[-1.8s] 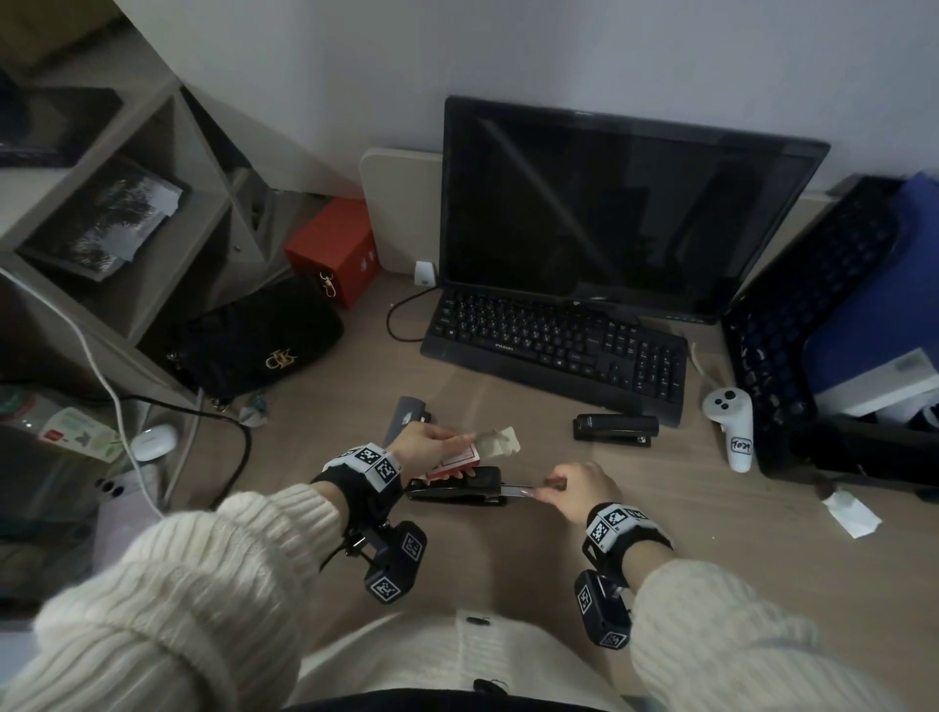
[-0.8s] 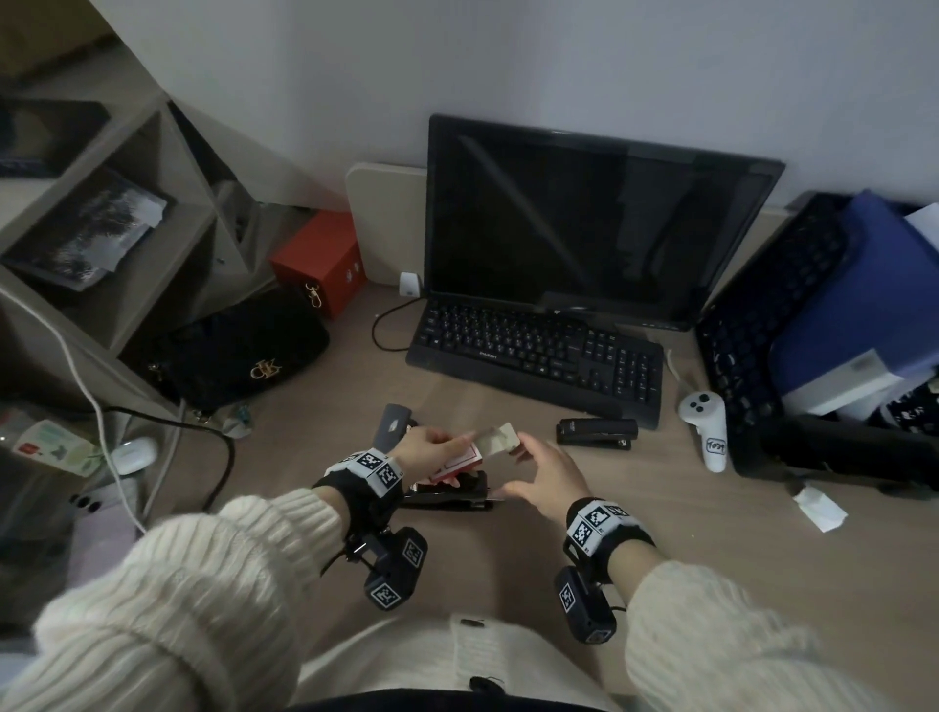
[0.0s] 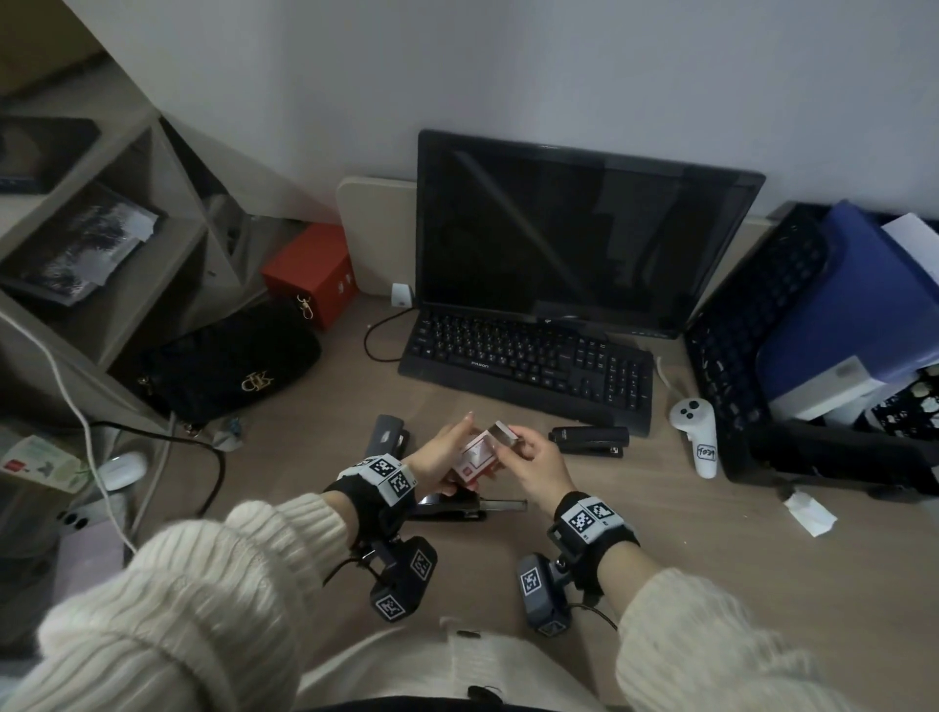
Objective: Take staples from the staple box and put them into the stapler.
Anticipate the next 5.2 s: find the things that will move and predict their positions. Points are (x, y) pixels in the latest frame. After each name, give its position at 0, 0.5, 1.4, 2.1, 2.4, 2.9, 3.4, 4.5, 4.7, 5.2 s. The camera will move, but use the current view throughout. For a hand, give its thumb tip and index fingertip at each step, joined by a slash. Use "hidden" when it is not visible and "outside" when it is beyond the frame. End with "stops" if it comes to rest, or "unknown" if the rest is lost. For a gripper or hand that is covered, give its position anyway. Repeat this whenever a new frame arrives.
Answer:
red and white staple box: (477, 457) (497, 457) (522, 471) stops
chunky black stapler: (448, 506) (448, 506) (451, 499) (455, 479) (468, 461) (471, 445) (460, 437) (465, 423) (468, 420) (484, 402)
left hand: (474, 413)/(494, 445) (466, 410)/(484, 431) (462, 522)/(452, 485) (472, 485)/(456, 468) (490, 460)/(473, 450) (490, 409)/(475, 426) (481, 393)/(467, 416) (478, 379)/(472, 398) (479, 379)/(474, 394) (500, 425)/(486, 418)
right hand: (490, 440)/(494, 428) (510, 455)/(509, 443) (554, 493)/(569, 478) (532, 448)/(520, 449) (511, 421)/(539, 401) (501, 411)/(521, 389) (476, 414)/(508, 390) (477, 399)/(498, 383) (480, 398)/(500, 381) (503, 386)/(523, 371)

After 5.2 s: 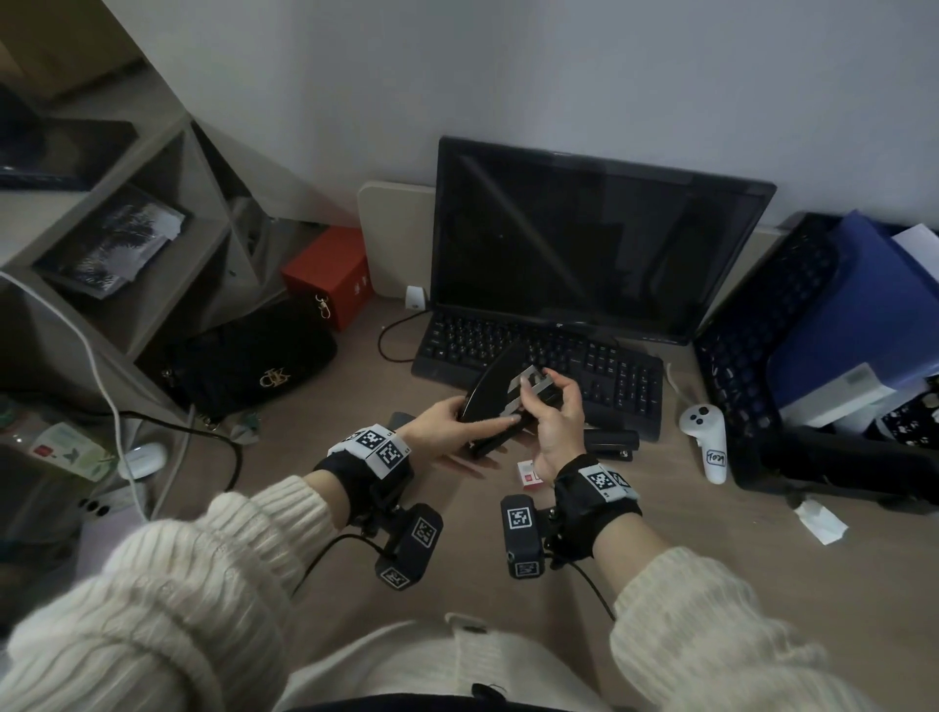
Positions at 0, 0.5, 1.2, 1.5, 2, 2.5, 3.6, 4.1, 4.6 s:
chunky black stapler: (499, 399) (500, 394) (498, 391) (498, 391) (500, 389) (495, 393) (494, 389) (493, 381) (491, 376)
left hand: (515, 422)/(500, 416) (516, 425)/(504, 418) (508, 424)/(495, 413) (510, 423)/(495, 412) (511, 420)/(494, 408) (501, 423)/(490, 406) (498, 408)/(481, 391) (498, 403)/(480, 388) (497, 397)/(480, 382)
right hand: (517, 384)/(537, 371) (522, 384)/(536, 373) (520, 381)/(529, 372) (524, 378)/(533, 371) (530, 374)/(541, 364) (525, 384)/(528, 383) (525, 389)/(530, 400) (521, 381)/(526, 389) (525, 374)/(526, 382)

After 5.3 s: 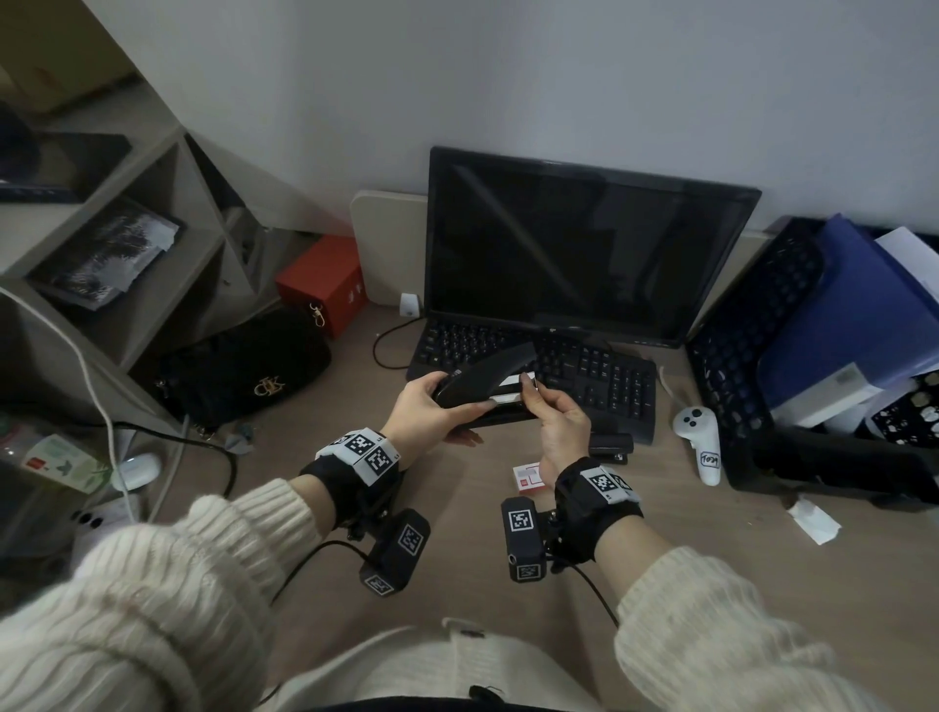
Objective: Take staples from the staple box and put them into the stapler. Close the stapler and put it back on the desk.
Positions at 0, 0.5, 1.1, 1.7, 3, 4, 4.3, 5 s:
chunky black stapler: (487, 383) (491, 390) (504, 391) (502, 383) (498, 384) (474, 423) (494, 418) (487, 429)
slim black stapler: (610, 446) (610, 446) (610, 446) (610, 446) (610, 446) (610, 446) (610, 446) (593, 431)
left hand: (493, 406)/(472, 392) (496, 411)/(476, 398) (515, 409)/(495, 398) (511, 403)/(489, 391) (511, 400)/(487, 388) (482, 441)/(464, 424) (493, 436)/(476, 427) (473, 444)/(464, 427)
right hand: (518, 381)/(520, 388) (521, 386)/(519, 395) (535, 388)/(529, 399) (534, 381)/(529, 391) (536, 374)/(526, 387) (536, 425)/(528, 427) (549, 445)/(545, 443) (570, 431)/(594, 426)

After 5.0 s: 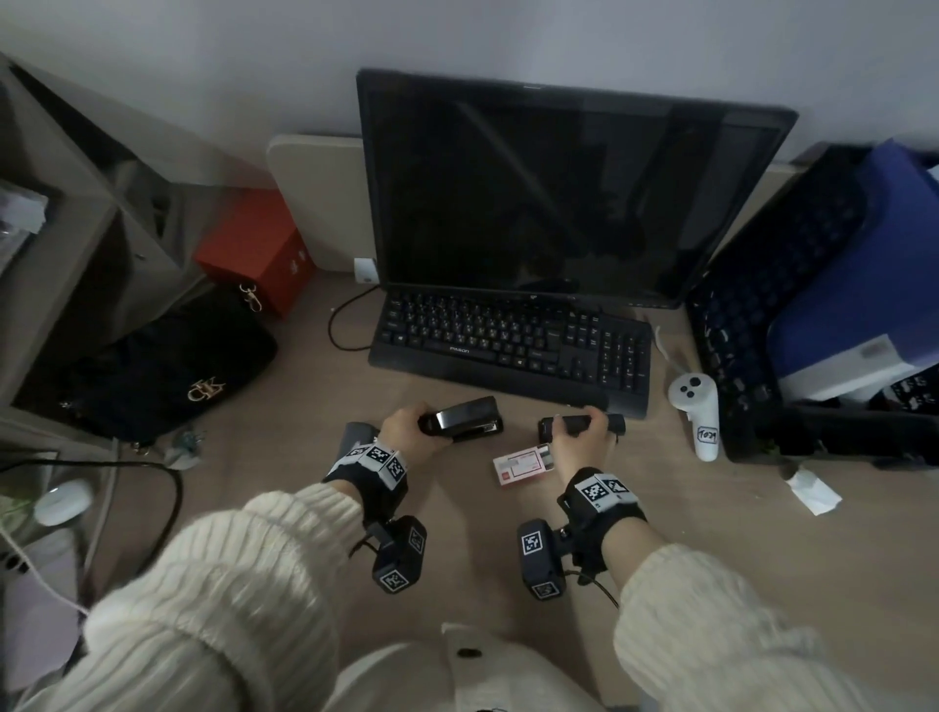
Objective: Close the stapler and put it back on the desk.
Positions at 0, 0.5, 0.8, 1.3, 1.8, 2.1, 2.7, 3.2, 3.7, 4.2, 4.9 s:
slim black stapler: (581, 427) (585, 431) (555, 410) (497, 415) (450, 499) (442, 530) (456, 511) (466, 528) (469, 548) stops
left hand: (447, 438)/(438, 417) (460, 426)/(440, 384) (472, 405)/(454, 361) (524, 422)/(479, 361) (469, 471)/(478, 458) (504, 470)/(475, 486) (484, 496)/(463, 488) (438, 516)/(437, 498) (413, 546)/(395, 523) (414, 548)/(406, 508) (424, 558)/(422, 509)
right hand: (555, 418)/(582, 407) (572, 414)/(587, 421) (557, 403)/(571, 386) (476, 448)/(528, 366) (483, 495)/(477, 435) (451, 518)/(459, 473) (473, 507)/(486, 475) (486, 530)/(505, 500) (511, 548)/(529, 522) (513, 552)/(530, 532) (506, 553)/(527, 526)

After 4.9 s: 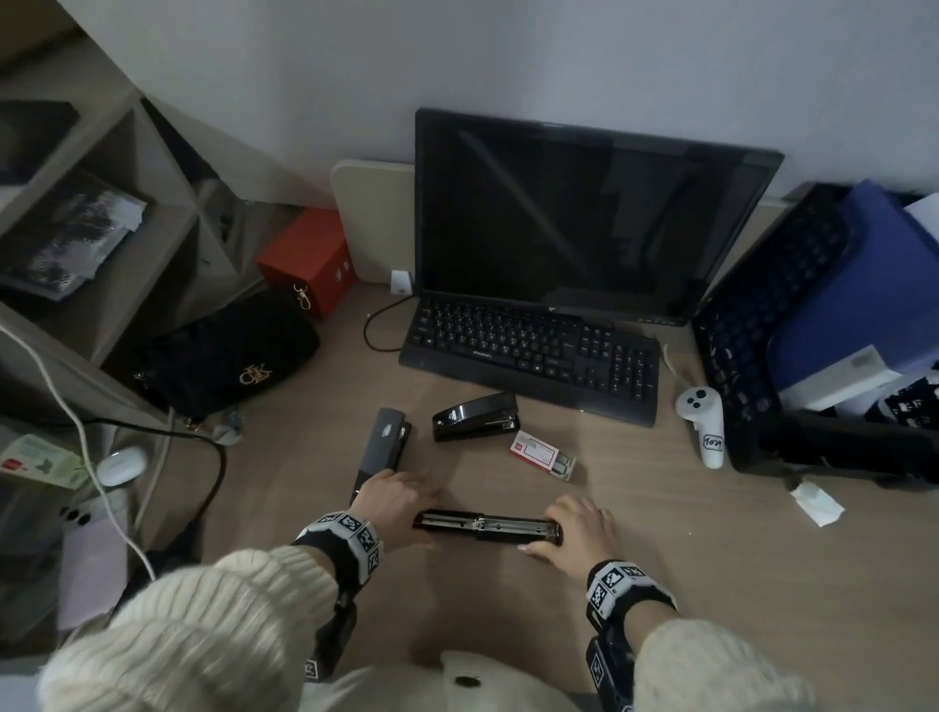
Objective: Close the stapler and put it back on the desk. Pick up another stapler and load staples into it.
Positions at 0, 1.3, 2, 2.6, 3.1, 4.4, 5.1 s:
red and white staple box: (541, 455) (521, 433) (486, 478) (463, 452) (466, 454) (433, 482) (429, 493)
left hand: (443, 538)/(441, 496) (484, 425)/(479, 424) (491, 438)/(469, 449) (484, 436)/(475, 452) (489, 433)/(482, 445) (451, 463)/(440, 471) (448, 472)/(438, 480)
right hand: (520, 538)/(540, 516) (525, 457)/(540, 451) (515, 474)/(516, 473) (511, 432)/(512, 431) (500, 428)/(511, 463) (501, 521)/(504, 516) (509, 527)/(508, 509)

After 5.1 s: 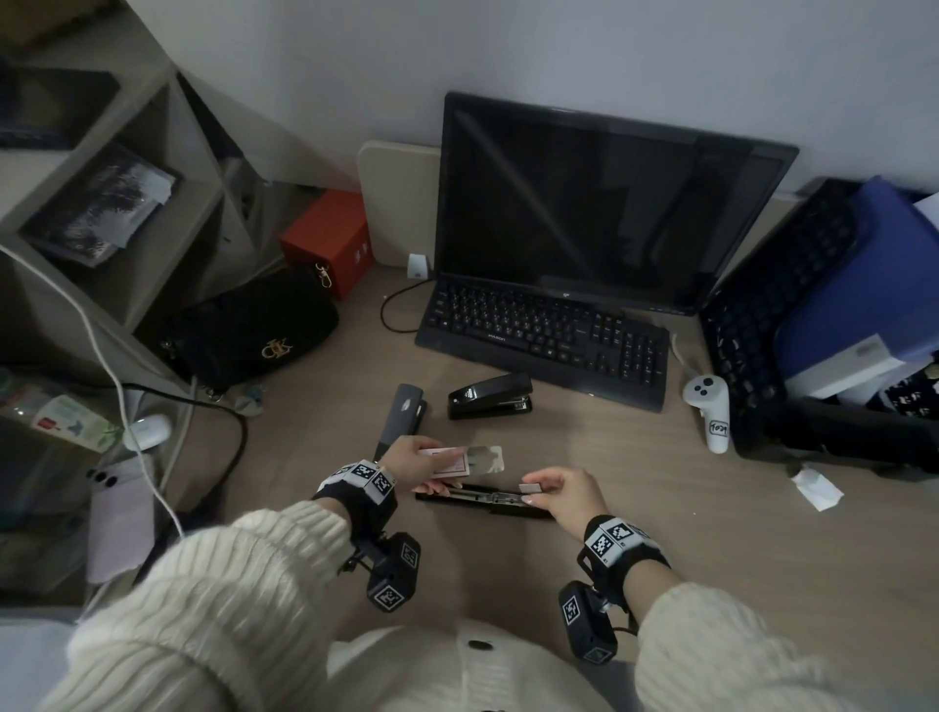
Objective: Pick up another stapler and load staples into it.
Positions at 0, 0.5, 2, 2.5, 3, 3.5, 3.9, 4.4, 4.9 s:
red and white staple box: (449, 462) (448, 463) (450, 467) (452, 464) (478, 445) (486, 434) (486, 426) (473, 418) (477, 436)
silver strip of staples: hidden hidden hidden hidden hidden hidden hidden (534, 415) (541, 469)
left hand: (465, 446)/(454, 454) (465, 449)/(455, 461) (468, 452)/(456, 465) (471, 448)/(460, 459) (495, 433)/(484, 448) (504, 422)/(492, 436) (505, 413)/(494, 429) (490, 403)/(482, 419) (492, 420)/(484, 438)
right hand: (522, 501)/(521, 483) (529, 502)/(530, 486) (520, 513)/(535, 509) (519, 484)/(528, 483) (509, 427)/(515, 457) (501, 428)/(509, 436) (516, 414)/(512, 437) (533, 413)/(524, 428) (534, 470)/(532, 466)

